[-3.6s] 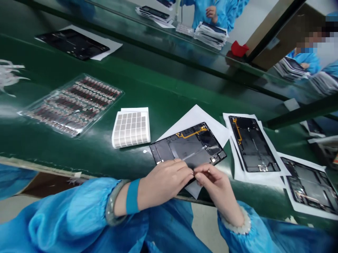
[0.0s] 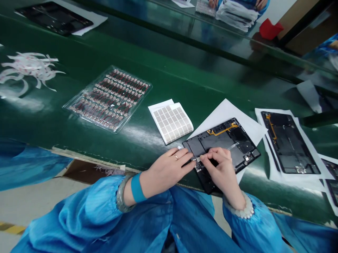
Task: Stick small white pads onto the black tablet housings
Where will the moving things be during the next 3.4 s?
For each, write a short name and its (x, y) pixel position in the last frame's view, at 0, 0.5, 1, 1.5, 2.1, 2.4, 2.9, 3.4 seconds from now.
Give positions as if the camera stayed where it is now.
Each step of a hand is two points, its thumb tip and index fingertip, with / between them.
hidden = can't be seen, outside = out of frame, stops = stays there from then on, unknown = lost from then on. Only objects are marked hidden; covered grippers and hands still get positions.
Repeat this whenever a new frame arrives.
black tablet housing: (222, 151) (222, 150) (221, 153) (225, 154) (219, 154) (219, 155) (230, 123) (205, 64)
white paper liner: (227, 119) (227, 119) (227, 119) (227, 119) (227, 119) (225, 118) (239, 97) (219, 63)
left hand: (189, 167)/(195, 163) (190, 167)/(199, 160) (192, 164)/(197, 160) (195, 170)/(198, 161) (195, 171)/(202, 157) (194, 169)/(200, 151) (201, 159)/(206, 154) (200, 158)/(200, 152)
right hand: (202, 156)/(201, 161) (202, 156)/(201, 162) (233, 147)/(228, 144) (223, 149)/(219, 147) (239, 140)/(238, 133) (243, 130)/(246, 127) (277, 94)/(272, 98) (237, 64)/(240, 61)

